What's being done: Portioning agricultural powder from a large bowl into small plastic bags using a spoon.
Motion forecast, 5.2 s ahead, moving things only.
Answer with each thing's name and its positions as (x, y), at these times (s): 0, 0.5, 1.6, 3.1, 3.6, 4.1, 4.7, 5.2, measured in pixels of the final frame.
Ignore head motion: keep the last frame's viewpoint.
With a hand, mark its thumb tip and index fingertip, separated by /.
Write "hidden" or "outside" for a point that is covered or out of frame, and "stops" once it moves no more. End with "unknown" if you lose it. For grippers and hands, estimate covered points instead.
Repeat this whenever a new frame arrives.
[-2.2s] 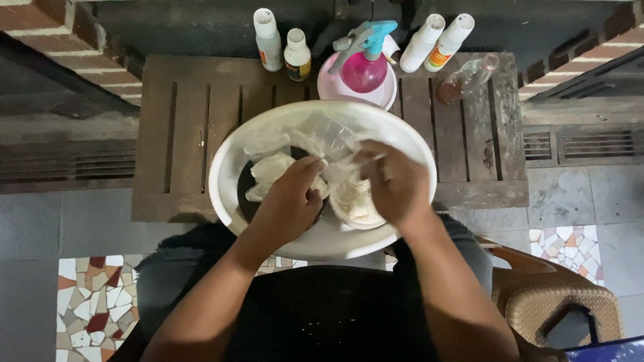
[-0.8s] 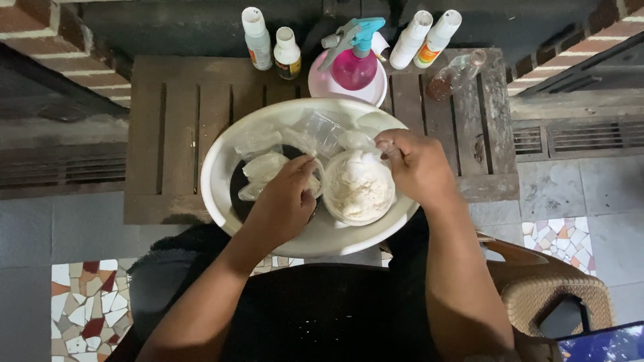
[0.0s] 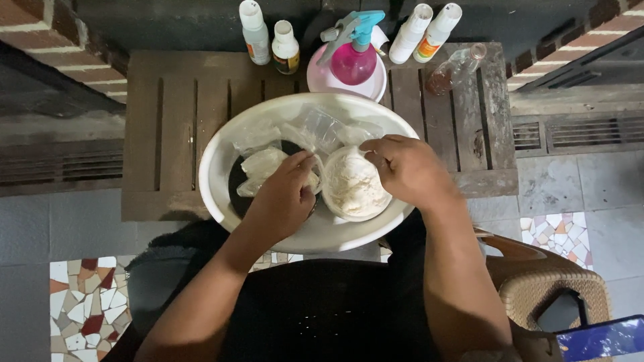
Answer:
white plastic spoon: (362, 153) (363, 152) (355, 155) (366, 156) (377, 148) (376, 146) (383, 147) (365, 149)
right hand: (371, 150)/(361, 149) (371, 146)/(363, 143) (361, 154)/(354, 147) (373, 137)/(364, 132) (382, 130)/(377, 125) (381, 129)/(379, 122) (398, 123)/(392, 116) (386, 128)/(379, 118)

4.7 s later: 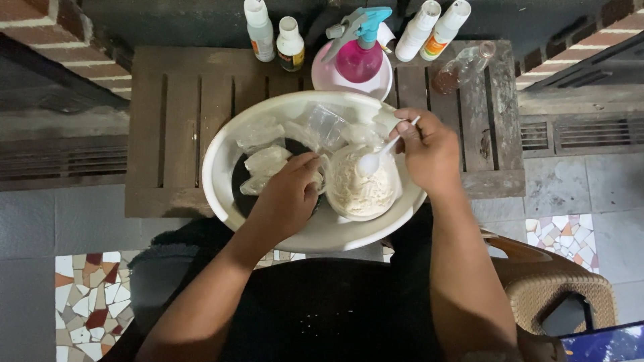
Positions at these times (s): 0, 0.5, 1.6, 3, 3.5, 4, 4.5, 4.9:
white plastic spoon: (388, 147) (370, 148) (378, 144) (379, 143) (392, 141) (329, 160) (379, 150) (381, 151)
right hand: (404, 122)/(398, 115) (392, 127)/(385, 117) (391, 125)/(383, 121) (393, 123)/(388, 122) (421, 116)/(411, 113) (336, 164)/(326, 155) (391, 135)/(391, 130) (397, 132)/(411, 120)

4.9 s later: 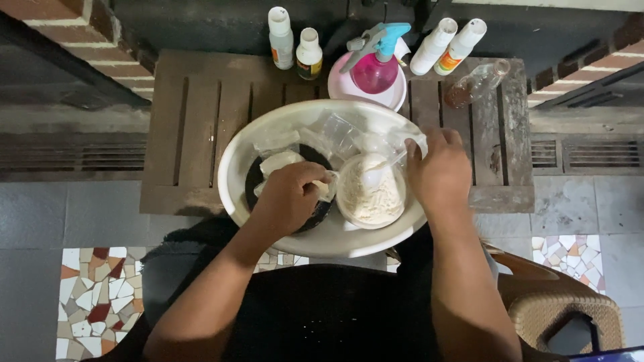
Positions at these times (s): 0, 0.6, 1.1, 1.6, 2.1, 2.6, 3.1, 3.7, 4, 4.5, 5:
small clear plastic bag with powder: (325, 186) (316, 180) (314, 184) (315, 184) (319, 184) (313, 185) (313, 189) (309, 190) (312, 189) (309, 196) (309, 193)
left hand: (316, 184)/(330, 174) (301, 186)/(307, 188) (295, 187)/(296, 193) (312, 190)/(300, 195) (308, 189)/(314, 183) (310, 187)/(303, 172) (308, 189)/(303, 171) (293, 185)/(297, 189) (299, 176)/(295, 184) (301, 195)/(300, 194) (303, 195)/(303, 189)
right hand: (410, 143)/(424, 132) (334, 181)/(332, 182) (334, 185)/(331, 184) (333, 188)/(327, 188) (346, 191)/(336, 182) (322, 187)/(333, 169) (314, 187)/(325, 175) (324, 181)/(320, 180) (332, 178)/(327, 173) (317, 187)/(315, 182) (308, 200)/(321, 204)

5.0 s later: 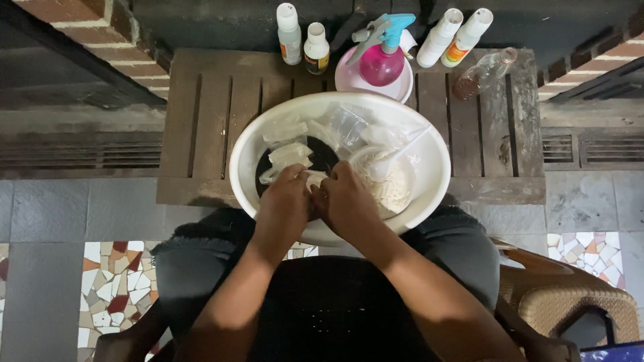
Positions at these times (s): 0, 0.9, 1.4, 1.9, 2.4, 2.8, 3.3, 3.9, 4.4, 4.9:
white plastic spoon: (401, 150) (401, 153) (399, 152) (395, 146) (397, 142) (400, 141) (393, 146) (404, 144) (381, 151) (350, 164)
small clear plastic bag with powder: (315, 183) (323, 186) (327, 185) (325, 184) (328, 185) (327, 187) (329, 187) (330, 185) stops
left hand: (310, 184)/(309, 180) (312, 187)/(321, 174) (317, 190)/(327, 175) (317, 187)/(326, 172) (316, 188)/(329, 173) (320, 186)/(332, 172) (321, 191)/(332, 174) (321, 192)/(333, 174) (320, 190)/(335, 172) (322, 188)/(332, 167)
right hand: (314, 189)/(327, 194) (416, 135)/(435, 138) (409, 138)/(431, 138) (408, 130)/(413, 127) (408, 123)/(408, 128) (415, 121)/(414, 129) (407, 121)/(405, 131) (427, 121)/(421, 129) (406, 125)/(396, 137) (348, 150)/(357, 150)

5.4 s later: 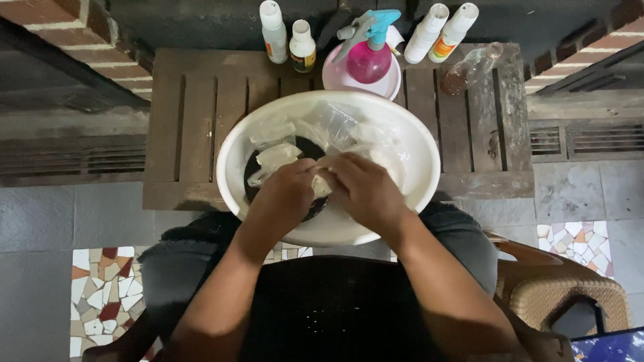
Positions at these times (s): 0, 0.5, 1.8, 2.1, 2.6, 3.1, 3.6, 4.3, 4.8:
white plastic spoon: (324, 166) (387, 138) (379, 145) (380, 143) (383, 141) (383, 143) (347, 164) (378, 139) (376, 141)
left hand: (304, 188)/(313, 181) (316, 184)/(318, 177) (314, 185)/(319, 171) stops
right hand: (319, 172)/(317, 164) (393, 117)/(394, 124) (391, 118)/(388, 131) (391, 118)/(388, 130) (395, 118)/(389, 129) (410, 117)/(400, 121) (361, 147)/(352, 154) (391, 116)/(387, 127) (389, 118)/(383, 129)

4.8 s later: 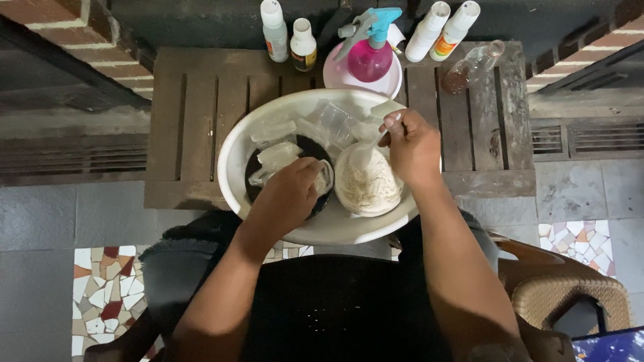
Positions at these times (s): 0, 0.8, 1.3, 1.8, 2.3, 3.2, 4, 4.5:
white plastic spoon: (377, 140) (388, 139) (338, 167) (376, 144) (374, 146) (382, 150) (395, 141) (394, 141)
right hand: (391, 117)/(384, 128) (415, 110)/(405, 116) (344, 149)/(343, 148) (378, 133)/(378, 130) (374, 134)/(371, 135) (386, 133)/(382, 135) (403, 123)/(401, 120) (403, 122)/(401, 118)

